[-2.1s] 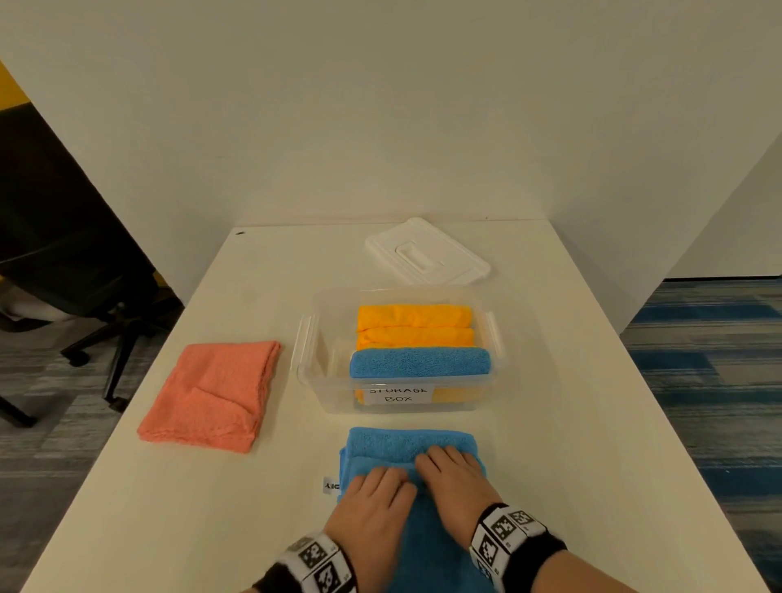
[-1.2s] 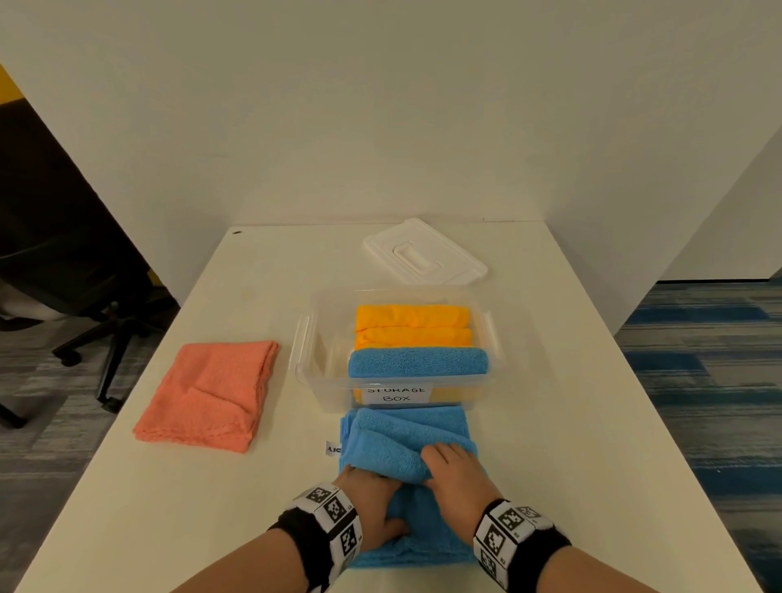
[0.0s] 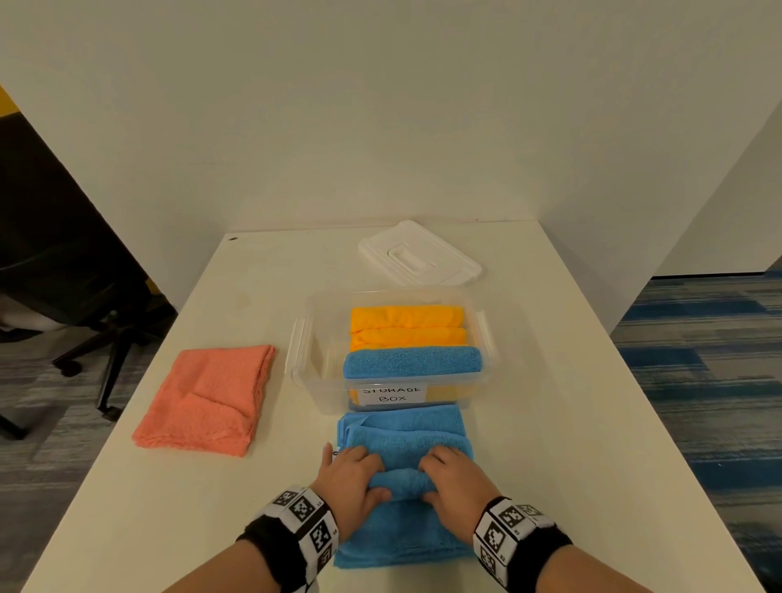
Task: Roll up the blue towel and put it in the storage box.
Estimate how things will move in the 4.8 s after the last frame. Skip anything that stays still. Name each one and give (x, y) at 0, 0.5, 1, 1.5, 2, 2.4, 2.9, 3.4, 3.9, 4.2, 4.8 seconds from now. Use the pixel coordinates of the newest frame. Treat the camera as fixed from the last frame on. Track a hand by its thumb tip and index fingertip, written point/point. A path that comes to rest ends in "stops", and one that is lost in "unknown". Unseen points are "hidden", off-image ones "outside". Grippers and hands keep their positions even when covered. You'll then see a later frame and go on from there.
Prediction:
blue towel: (403, 470) (403, 469) (405, 472) (407, 465) (410, 465) (418, 463) (417, 455) (422, 435) (418, 424) (425, 429) (424, 419)
left hand: (389, 483)/(383, 469) (395, 478)/(377, 474) (365, 472)/(363, 466) (359, 461)/(352, 468) (366, 454)/(374, 434) (398, 467)/(397, 453) (394, 443)/(399, 444) (399, 462)/(405, 449) (399, 439)/(404, 419) (398, 456)/(412, 420) (389, 430)/(413, 400)
right hand: (419, 485)/(415, 462) (427, 483)/(420, 461) (454, 531)/(443, 492) (452, 474)/(461, 465) (459, 456)/(464, 468) (462, 455)/(457, 450) (439, 462)/(435, 442) (438, 440)/(438, 438) (442, 445)/(435, 433) (461, 486)/(447, 463) (453, 461)/(446, 428)

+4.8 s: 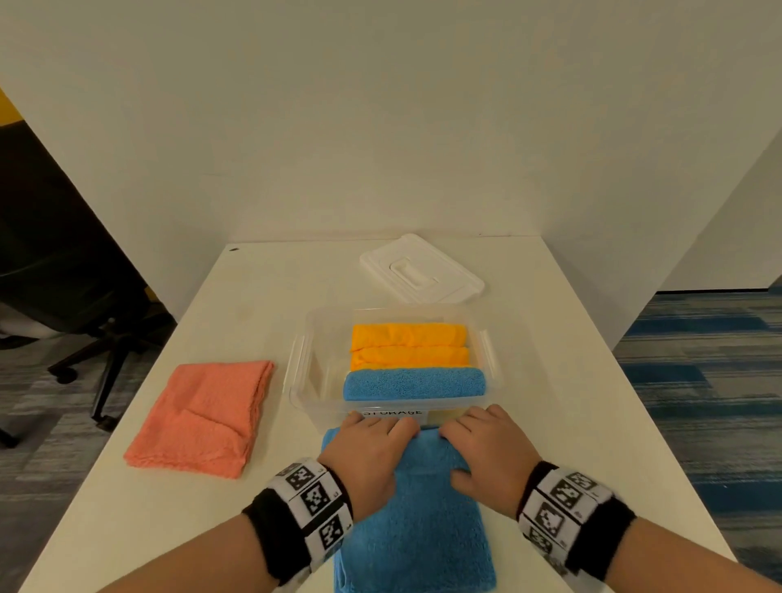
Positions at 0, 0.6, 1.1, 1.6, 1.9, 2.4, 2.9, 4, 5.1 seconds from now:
blue towel: (426, 446) (422, 338) (422, 359) (421, 365) (420, 366) (418, 370) (420, 372) (421, 366) (413, 366)
left hand: (390, 458)/(415, 426) (388, 346)/(399, 340) (405, 448)/(401, 377) (397, 424)/(404, 367) (408, 423)/(394, 354) (408, 419)/(391, 373) (408, 424)/(392, 357) (415, 424)/(394, 344) (403, 394)/(383, 354)
right hand: (456, 491)/(449, 456) (456, 346)/(442, 333) (459, 354)/(446, 352) (431, 431)/(444, 350) (438, 417)/(456, 375) (432, 418)/(454, 382) (428, 417)/(455, 371) (427, 417)/(449, 343) (435, 386)/(446, 342)

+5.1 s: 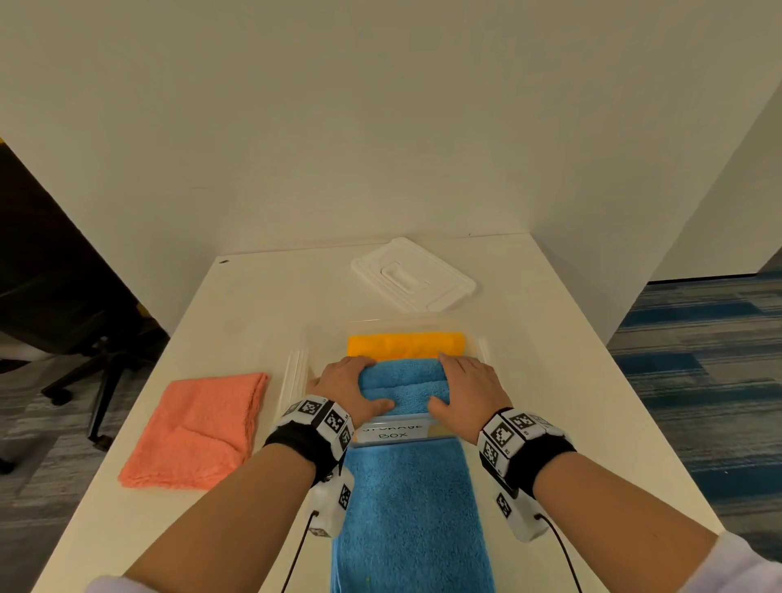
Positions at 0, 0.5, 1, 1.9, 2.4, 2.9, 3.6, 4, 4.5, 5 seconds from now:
blue towel with white tag: (409, 518) (409, 518) (409, 518) (409, 518) (407, 516) (403, 495) (401, 483) stops
left hand: (397, 400)/(376, 361) (368, 379)/(367, 361) (352, 407)/(360, 363) (361, 436)/(365, 422) outside/(405, 565) (392, 552)/(396, 534) (392, 522)/(390, 512) (389, 515)/(392, 508) (391, 519)/(373, 511) (402, 540)/(407, 511)
right hand: (429, 391)/(438, 345) (428, 379)/(438, 352) (431, 384)/(438, 354) (473, 447)/(463, 418) (444, 570)/(445, 555) (433, 543)/(430, 531) (430, 521)/(430, 515) (419, 506)/(435, 518) (431, 512)/(430, 520) (434, 511)/(436, 503)

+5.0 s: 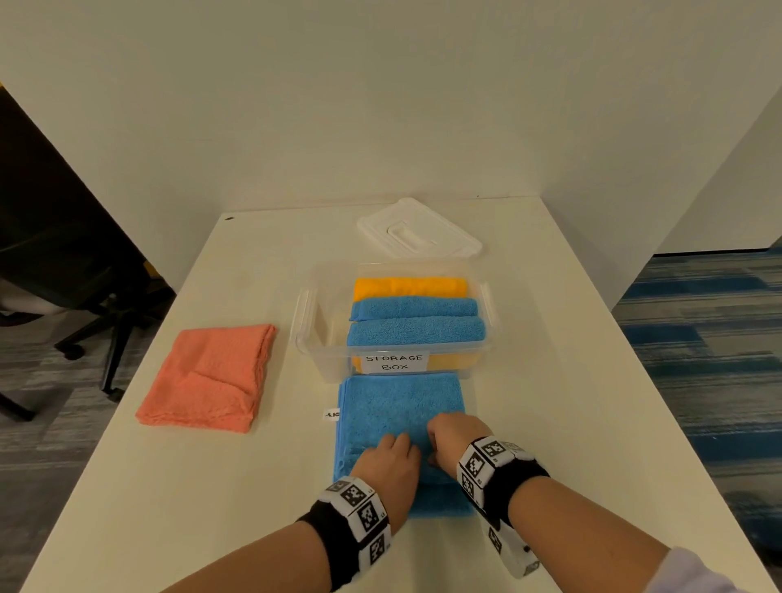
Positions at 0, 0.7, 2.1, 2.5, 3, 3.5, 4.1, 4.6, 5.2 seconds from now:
blue towel with white tag: (403, 427) (403, 421) (404, 413) (405, 415) (403, 413) (407, 410) (407, 404) (411, 406) (416, 429)
left hand: (404, 475)/(409, 451) (401, 446)/(401, 436) (401, 448)/(413, 427) (395, 470)/(401, 443) (397, 431)/(392, 421) (399, 414)/(394, 407) (395, 432)/(405, 413) (399, 415)/(401, 401) (390, 452)/(408, 434)
right hand: (434, 452)/(436, 445) (433, 447)/(427, 450) (435, 489)/(429, 465) (433, 439)/(425, 433) (434, 427)/(424, 422) (427, 420)/(422, 416) (426, 412)/(426, 414) (440, 466)/(434, 448) (450, 488)/(446, 476)

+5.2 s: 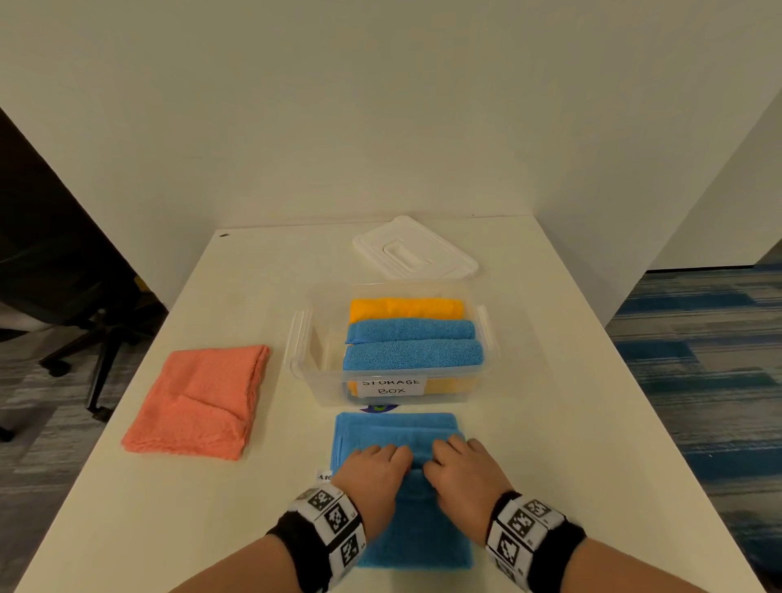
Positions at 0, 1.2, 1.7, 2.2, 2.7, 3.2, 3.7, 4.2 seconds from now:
left hand: (387, 481)/(405, 461) (397, 483)/(402, 471) (405, 466)/(404, 457) (404, 456)/(405, 441) (404, 445)/(405, 433) (394, 500)/(395, 478) (395, 435)/(399, 423) (392, 433)/(403, 422)
right hand: (449, 518)/(445, 507) (439, 474)/(428, 470) (423, 469)/(416, 456) (427, 454)/(422, 449) (424, 473)/(420, 457) (429, 449)/(421, 438) (424, 435)/(419, 428) (423, 431)/(425, 428)

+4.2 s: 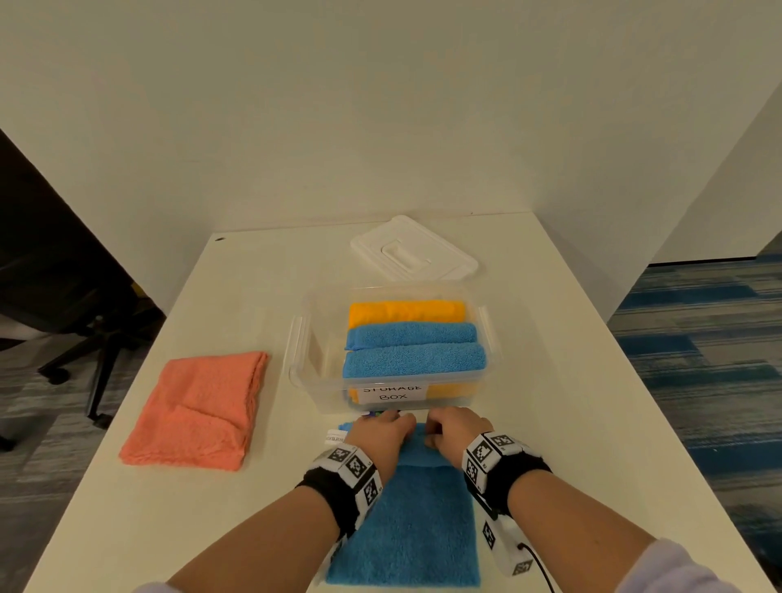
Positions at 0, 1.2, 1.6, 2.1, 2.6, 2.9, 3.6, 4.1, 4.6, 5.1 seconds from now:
blue towel with white tag: (415, 447) (415, 441) (425, 441) (427, 322) (418, 305) (417, 314) (419, 321) (421, 330) (422, 333) (418, 335)
left hand: (395, 440)/(406, 428) (376, 508)/(389, 465) (390, 487)/(405, 459) (392, 330)/(410, 302) (390, 312)/(397, 296) (392, 333)/(409, 288) (391, 408)/(406, 308) (385, 408)/(404, 319) (392, 405)/(402, 319) (384, 388)/(388, 330)
right hand: (426, 437)/(428, 434) (443, 501)/(427, 459) (452, 480)/(436, 447) (471, 339)/(449, 318) (461, 331)/(445, 315) (449, 312)/(435, 300) (430, 365)/(445, 317) (457, 403)/(439, 319) (454, 400)/(442, 326) (449, 397)/(438, 322)

